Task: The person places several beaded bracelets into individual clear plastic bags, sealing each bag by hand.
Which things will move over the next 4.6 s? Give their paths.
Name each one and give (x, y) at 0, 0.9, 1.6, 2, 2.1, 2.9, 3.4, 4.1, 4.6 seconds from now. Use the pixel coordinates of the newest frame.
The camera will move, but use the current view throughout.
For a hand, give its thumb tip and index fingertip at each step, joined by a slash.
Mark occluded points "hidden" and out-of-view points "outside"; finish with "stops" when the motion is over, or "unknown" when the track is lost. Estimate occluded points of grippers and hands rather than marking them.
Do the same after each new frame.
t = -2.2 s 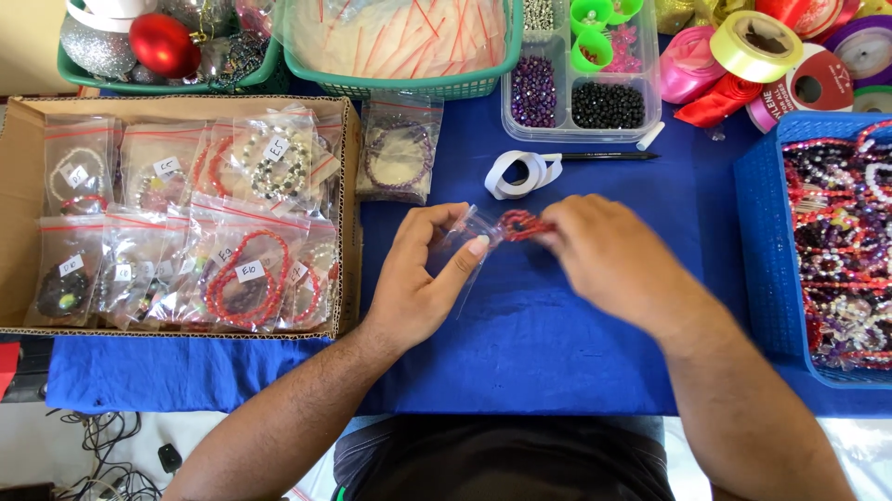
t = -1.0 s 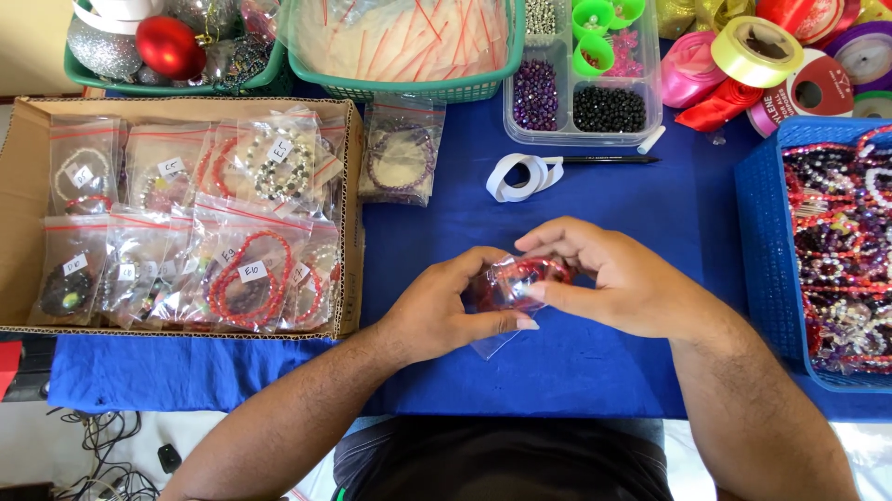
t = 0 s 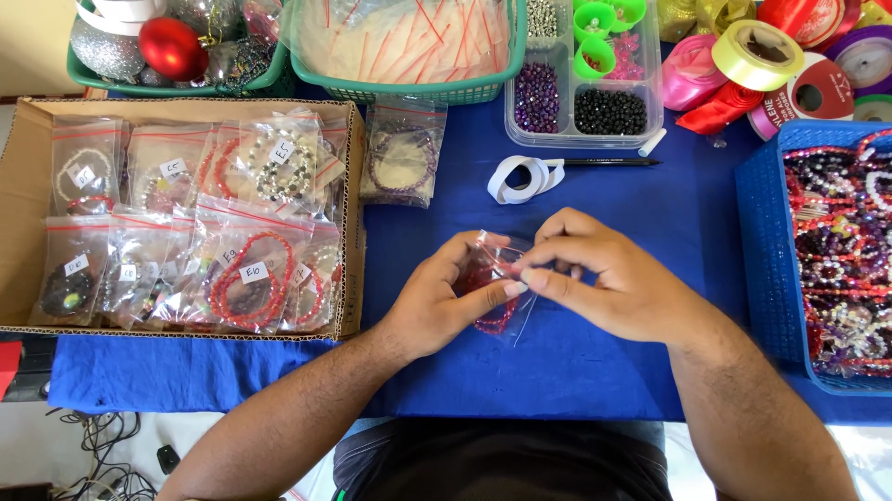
red double-loop bead bracelet: (491, 298) (498, 284) (497, 297) (495, 302) (499, 305) (499, 303) (497, 294) (520, 235) (400, 160)
clear zip bag: (499, 292) (501, 270) (500, 283) (498, 288) (501, 291) (502, 289) (498, 280) (521, 219) (401, 151)
left hand: (512, 292)/(507, 246) (477, 246)/(483, 241) (484, 253)/(490, 251) (485, 253)/(492, 256) (486, 253)/(494, 256) (477, 243)/(491, 251) (466, 238)/(482, 246) (442, 223)/(476, 216) (509, 327)/(511, 314)
right hand: (534, 277)/(523, 272) (538, 239)/(535, 245) (522, 255)/(522, 257) (516, 259)/(519, 264) (517, 261)/(519, 264) (518, 260)/(525, 260) (534, 257)/(550, 264) (542, 231)/(559, 224) (415, 163)/(414, 148)

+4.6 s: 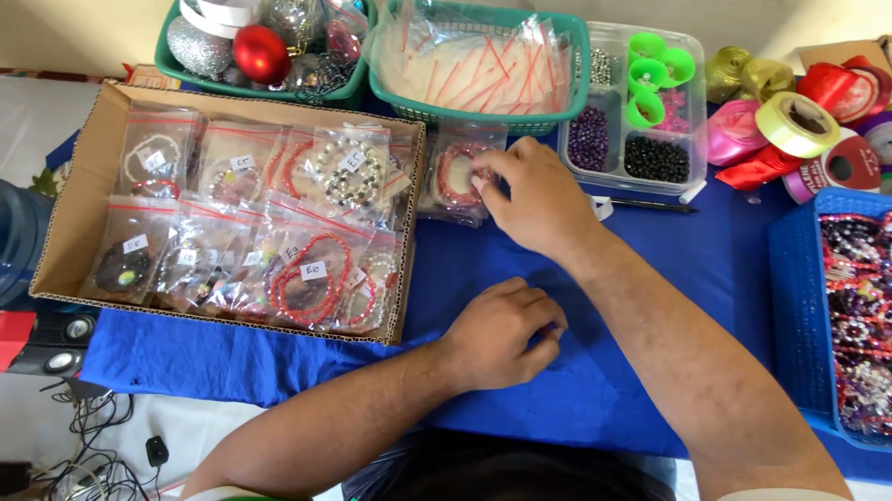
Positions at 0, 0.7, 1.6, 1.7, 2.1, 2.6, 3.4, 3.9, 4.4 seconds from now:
thin red and silver bead bracelet: hidden hidden hidden outside outside (562, 296) (564, 302) (568, 297) (578, 298)
left hand: (550, 345)/(553, 333) (555, 335)/(551, 324) (550, 325)/(551, 317) (550, 325)/(551, 317) (549, 317)/(551, 293) (531, 293)/(527, 258) (489, 81)/(477, 69) (493, 78)/(483, 74) (529, 161)/(539, 175)
right hand: (476, 180)/(476, 166) (577, 243)/(580, 221) (880, 298)/(883, 287) outside outside (550, 293)/(552, 288) (543, 296)/(555, 291) (544, 298)/(556, 290) (556, 272)/(556, 263)

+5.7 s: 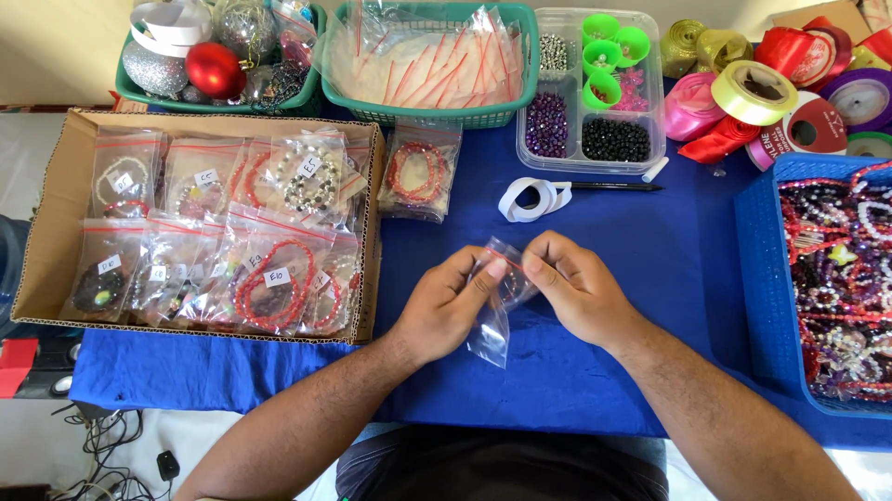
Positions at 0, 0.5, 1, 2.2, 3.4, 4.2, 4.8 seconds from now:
thin red and silver bead bracelet: (507, 285) (507, 285) hidden hidden (499, 326) (491, 319) (492, 328)
left hand: (499, 272)/(508, 275) (489, 258)/(497, 262) (494, 268)/(507, 273) (480, 256)/(480, 242) (508, 285)/(495, 263) (476, 249)/(478, 253) (490, 258)/(497, 263)
right hand: (528, 265)/(530, 276) (520, 282)/(527, 266) (528, 295)/(537, 285) (521, 275)/(529, 263) (543, 269)/(538, 241) (538, 258)/(538, 264) (527, 268)/(526, 265)

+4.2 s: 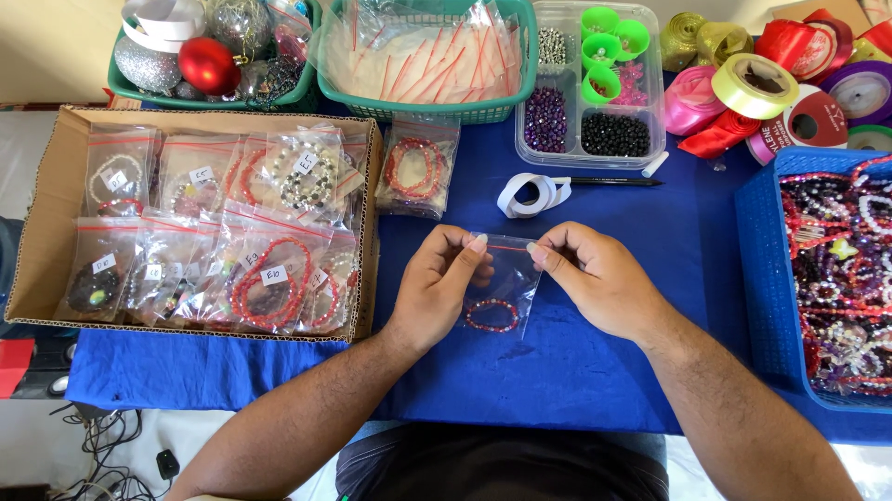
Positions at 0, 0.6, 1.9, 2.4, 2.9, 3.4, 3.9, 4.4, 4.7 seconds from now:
thin red and silver bead bracelet: (491, 316) (491, 325) (492, 330) (496, 315) (480, 311) (492, 305) (491, 236) (467, 218) (470, 216)
clear zip bag: (499, 285) (500, 295) (502, 300) (501, 286) (489, 280) (497, 274) (498, 201) (473, 182) (472, 161)
white label tape roll: (527, 193) (527, 193) (527, 193) (527, 193) (540, 199) (575, 203) stops
left hand: (475, 246)/(477, 250) (489, 255)/(496, 259) (479, 251)/(495, 261) (480, 247)/(491, 247) (474, 243)/(481, 239) (472, 242)/(482, 239) (508, 289)/(490, 278) (514, 304)/(499, 291) (525, 313)/(487, 319)
right hand: (538, 254)/(537, 260) (526, 264)/(525, 261) (520, 267)/(524, 272) (528, 252)/(539, 246) (519, 254)/(538, 226) (518, 273)/(541, 253) (516, 199)/(515, 180) (476, 223)/(475, 184) (470, 208)/(471, 173)

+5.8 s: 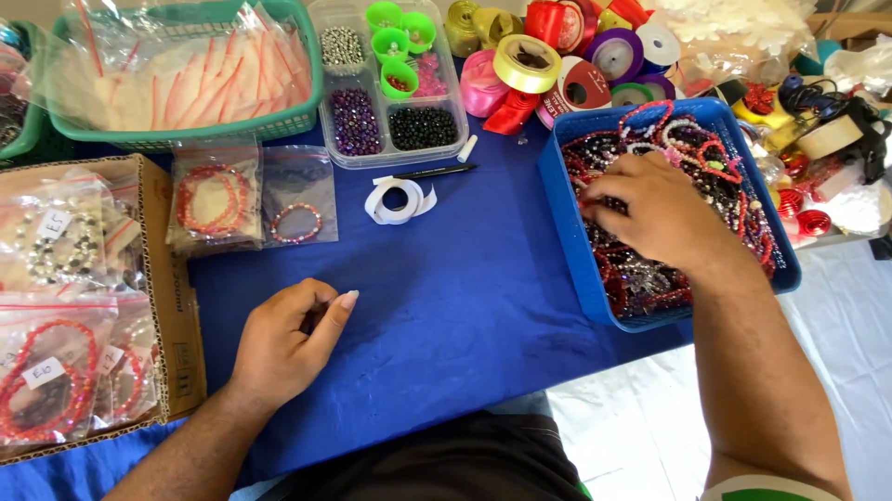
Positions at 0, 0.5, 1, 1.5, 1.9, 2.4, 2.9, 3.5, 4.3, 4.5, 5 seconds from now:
red and white bead bracelet: hidden (526, 202) (349, 294) (355, 318) (358, 318) (360, 316) (358, 305) stops
clear zip bag: hidden hidden hidden hidden hidden (211, 66) (260, 142) (343, 248) (368, 319) (372, 303) (341, 283)
left hand: (349, 303)/(334, 311) (351, 301)/(335, 286) (352, 299)/(334, 272) (244, 137)/(224, 129) (241, 111)/(213, 85) (201, 83)/(189, 83) (235, 105)/(238, 110) (271, 252)/(293, 254) (389, 311)/(348, 249) (385, 308)/(350, 258) (341, 279)/(327, 251)
right hand: (593, 215)/(589, 201) (557, 193)/(558, 176) (366, 293)/(355, 283) (373, 314)/(369, 297) (373, 313)/(373, 295) (375, 313)/(375, 293) (371, 284)/(373, 266) (402, 235)/(395, 245) (386, 285)/(393, 295) (378, 289)/(404, 296) (391, 277)/(393, 274)

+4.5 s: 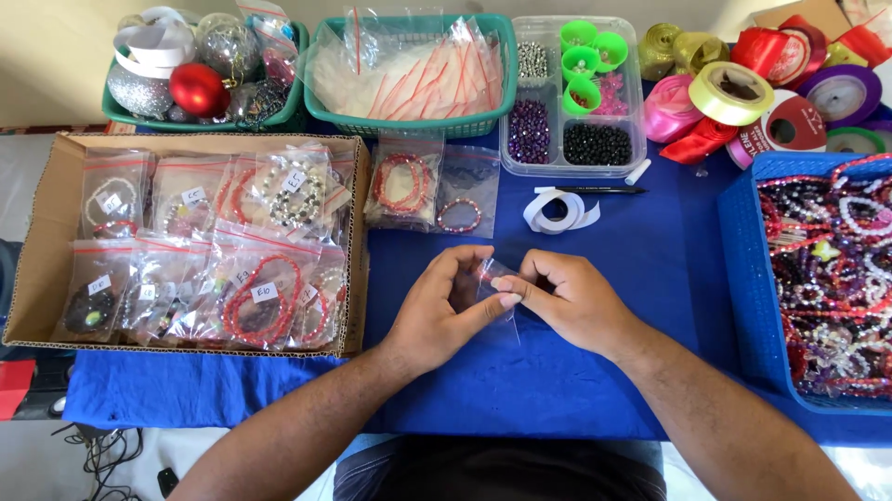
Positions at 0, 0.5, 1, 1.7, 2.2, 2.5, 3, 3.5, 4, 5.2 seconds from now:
red and white bead bracelet: (483, 298) (483, 298) (501, 268) (513, 277) (487, 291) (492, 292) (488, 296) (481, 311) (475, 309) (496, 293)
clear zip bag: (495, 299) (472, 273) (468, 279) (491, 306) (488, 306) (493, 312) (490, 315) (488, 316) (482, 309) (499, 282)
left hand: (508, 307)/(485, 252) (473, 270)/(465, 240) (470, 273)/(453, 231) (498, 302)/(491, 248) (503, 310)/(495, 253) (510, 319)/(498, 255) (507, 321)/(498, 255) (503, 317)/(495, 252) (498, 308)/(481, 243) (501, 303)/(497, 272)
right hand: (503, 287)/(525, 300) (520, 279)/(521, 277) (524, 277)/(523, 267) (536, 263)/(527, 259) (517, 298)/(506, 289) (543, 289)/(525, 267) (551, 295)/(547, 258) (528, 323)/(505, 282) (513, 319)/(502, 275) (543, 258)/(534, 264)

